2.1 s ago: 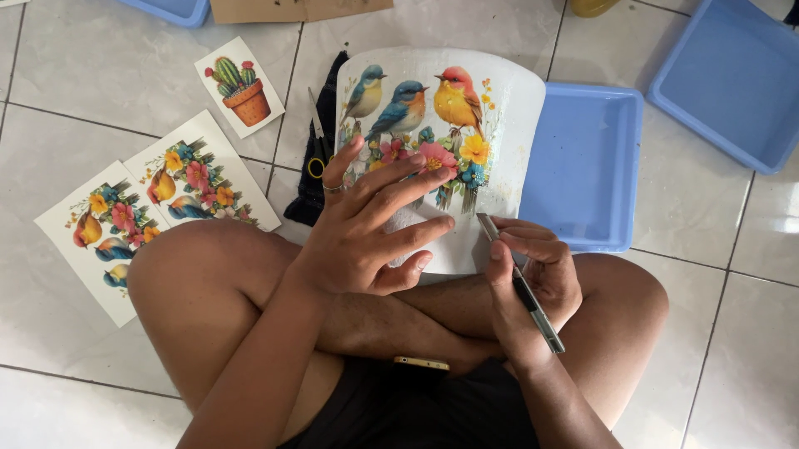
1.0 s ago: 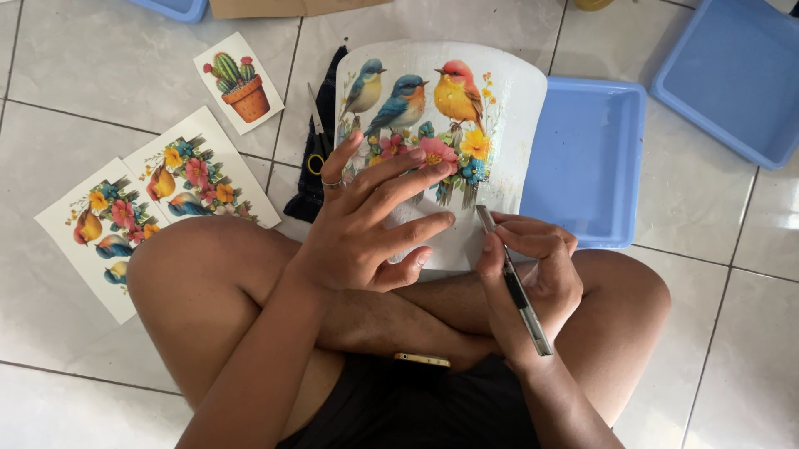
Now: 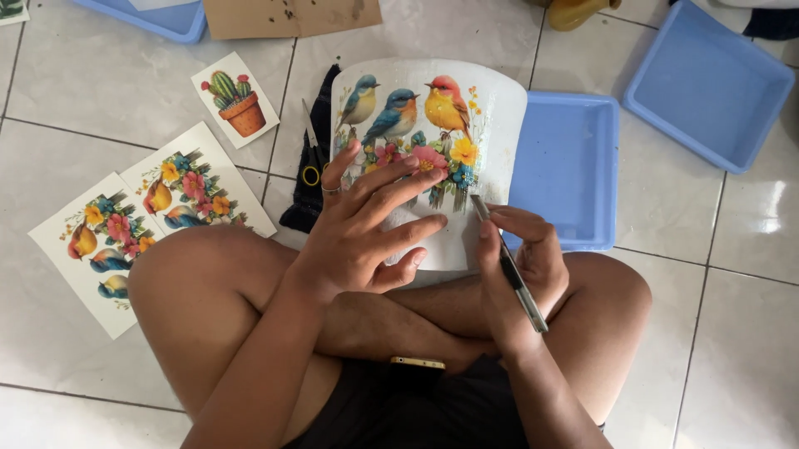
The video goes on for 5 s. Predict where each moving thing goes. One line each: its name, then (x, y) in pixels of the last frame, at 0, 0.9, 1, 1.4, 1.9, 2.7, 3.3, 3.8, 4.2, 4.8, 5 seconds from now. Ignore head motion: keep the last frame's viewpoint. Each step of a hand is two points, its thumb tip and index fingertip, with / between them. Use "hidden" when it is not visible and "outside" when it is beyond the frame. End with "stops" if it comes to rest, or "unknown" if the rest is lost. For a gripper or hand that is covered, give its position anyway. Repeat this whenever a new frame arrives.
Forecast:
silver and black craft knife: (509, 264) (507, 254) (505, 255) (504, 258) (501, 263) (500, 274) (558, 229) (547, 205) stops
right hand: (487, 225)/(495, 225) (489, 211)/(496, 217) (488, 213)/(493, 217) (486, 219)/(494, 221) (482, 223)/(492, 230) (482, 232)/(490, 242) (531, 205)/(531, 197) (518, 191)/(520, 198) (516, 192)/(516, 199) (513, 193)/(519, 203) (515, 192)/(523, 200)

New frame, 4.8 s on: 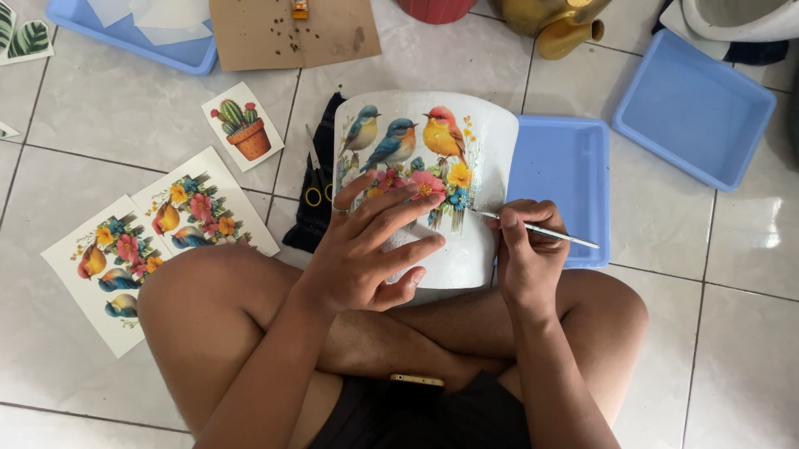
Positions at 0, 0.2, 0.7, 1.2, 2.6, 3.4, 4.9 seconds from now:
silver and black craft knife: (536, 228) (535, 227) (535, 226) (534, 225) (538, 233) (529, 246) (522, 234)
right hand: (507, 213)/(513, 223) (509, 213)/(517, 221) (510, 213)/(520, 223) (510, 212)/(516, 220) (508, 225)/(518, 236) (492, 242)/(499, 246) (499, 215)/(490, 229)

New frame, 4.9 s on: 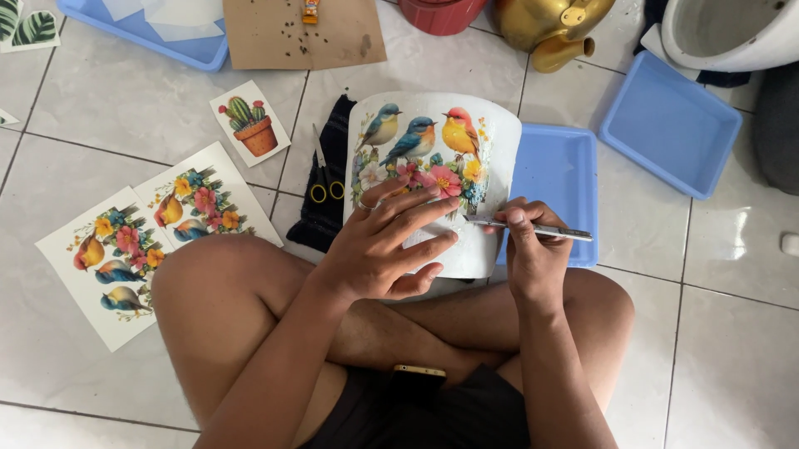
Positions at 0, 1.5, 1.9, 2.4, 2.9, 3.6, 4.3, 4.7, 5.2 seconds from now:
white pot with bird and flower decal: (431, 185) (442, 178) (457, 191) stops
silver and black craft knife: (529, 229) (540, 263) (567, 278) (578, 286) (563, 282) (549, 264) (548, 257) (545, 253) (540, 255)
left hand: (441, 265)/(456, 241) (464, 284)/(477, 282) (467, 300)/(484, 309) (450, 370)/(451, 329) (492, 389)/(496, 385) (495, 376)/(504, 369) outside outside outside/(560, 10)
right hand: (509, 211)/(499, 225) (521, 241)/(511, 258) (573, 255)/(551, 265) (590, 268)/(568, 273) (572, 262)/(555, 269) (555, 242)/(534, 255) (554, 235)/(535, 254) (548, 233)/(533, 254) (545, 232)/(527, 256)

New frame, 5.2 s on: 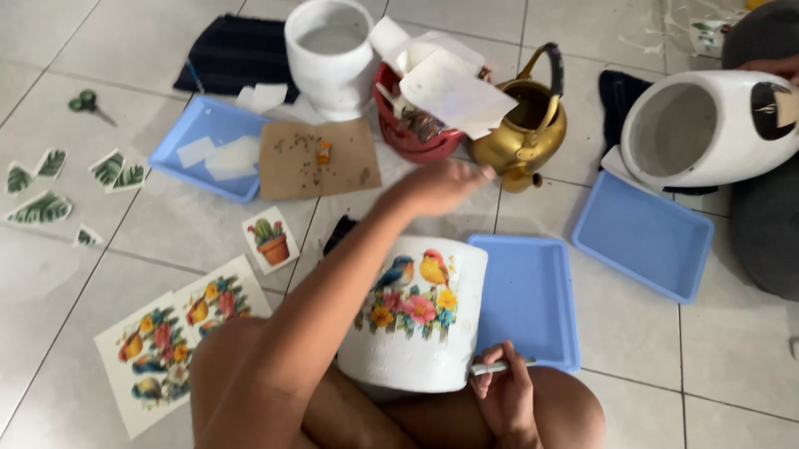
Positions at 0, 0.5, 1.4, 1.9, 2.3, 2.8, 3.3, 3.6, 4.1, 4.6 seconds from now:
white pot with bird and flower decal: (412, 313) (408, 316) (382, 302) (383, 300) stops
silver and black craft knife: (502, 365) (517, 355) (431, 327) (426, 344) (424, 343) (413, 348) (412, 351) (413, 353) (413, 356) (412, 363)
left hand: (495, 166)/(492, 171) (498, 268)/(443, 277) (390, 276)/(397, 237) (405, 282)/(400, 229) stops
right hand: (507, 343)/(488, 366) (513, 347)/(506, 367) (426, 313)/(427, 290) (418, 334)/(420, 312) (415, 333)/(417, 309) (408, 334)/(412, 315) (405, 339)/(409, 320) (408, 340)/(411, 321) (409, 345)/(412, 324) (407, 349)/(410, 330)

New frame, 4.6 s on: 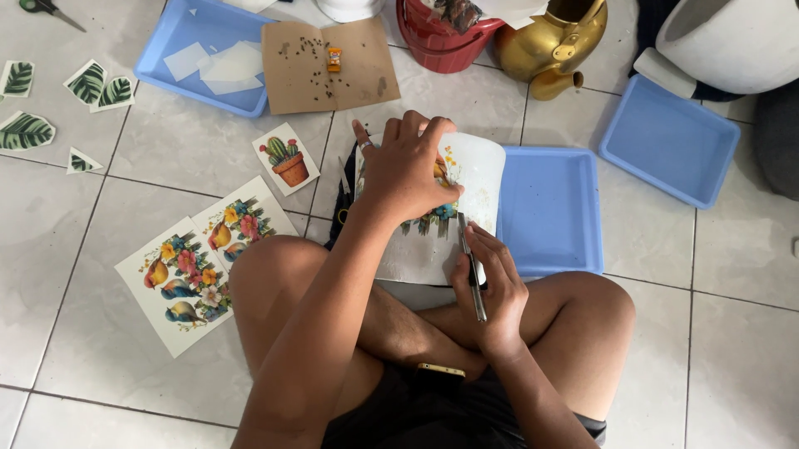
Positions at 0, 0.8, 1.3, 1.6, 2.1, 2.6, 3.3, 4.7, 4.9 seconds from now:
white pot with bird and flower decal: (428, 208) (427, 206) (425, 202) (422, 199) (423, 194) stops
silver and black craft knife: (471, 267) (471, 275) (523, 220) (512, 215) (506, 223) (503, 222) stops
left hand: (455, 193)/(447, 131) (453, 192)/(447, 129) (447, 161)/(449, 126) (442, 166)/(445, 128) (441, 167)/(444, 123) (442, 159)/(446, 120) (442, 163)/(445, 122) (434, 150)/(442, 119) (433, 149)/(442, 118)
right hand: (465, 255)/(468, 235) (464, 261)/(464, 242) (501, 210)/(499, 204) (494, 195)/(490, 199) (481, 209)/(485, 204) stops

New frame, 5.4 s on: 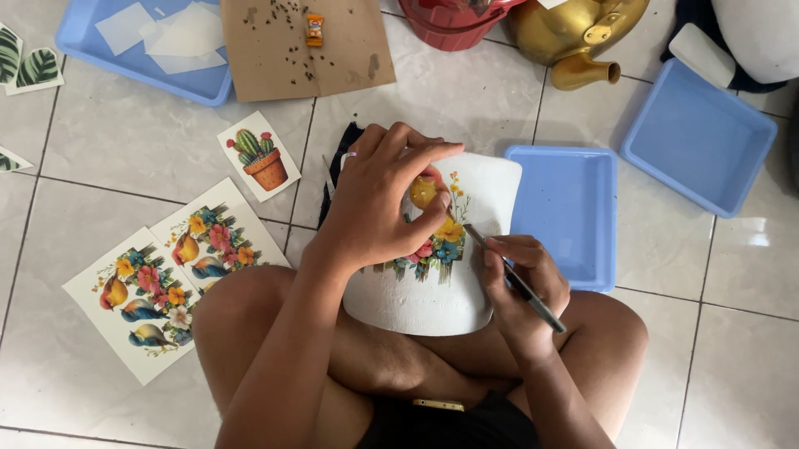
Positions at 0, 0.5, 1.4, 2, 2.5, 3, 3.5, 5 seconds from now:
silver and black craft knife: (514, 278) (493, 292) (505, 282) (521, 247) (520, 253) (524, 242) (501, 292) (523, 277)
left hand: (444, 194)/(459, 149) (458, 216)/(458, 157) (449, 221)/(454, 149) (451, 225)/(450, 149) (449, 227)/(449, 149) (450, 227)/(450, 147) (451, 226)/(453, 147) (451, 210)/(454, 149)
right hand: (487, 255)/(493, 250) (477, 263)/(479, 264) (476, 259)/(485, 252) (488, 243)/(492, 230) (489, 248)/(494, 232) (493, 242)/(496, 229) (474, 266)/(483, 259) (501, 250)/(507, 244)

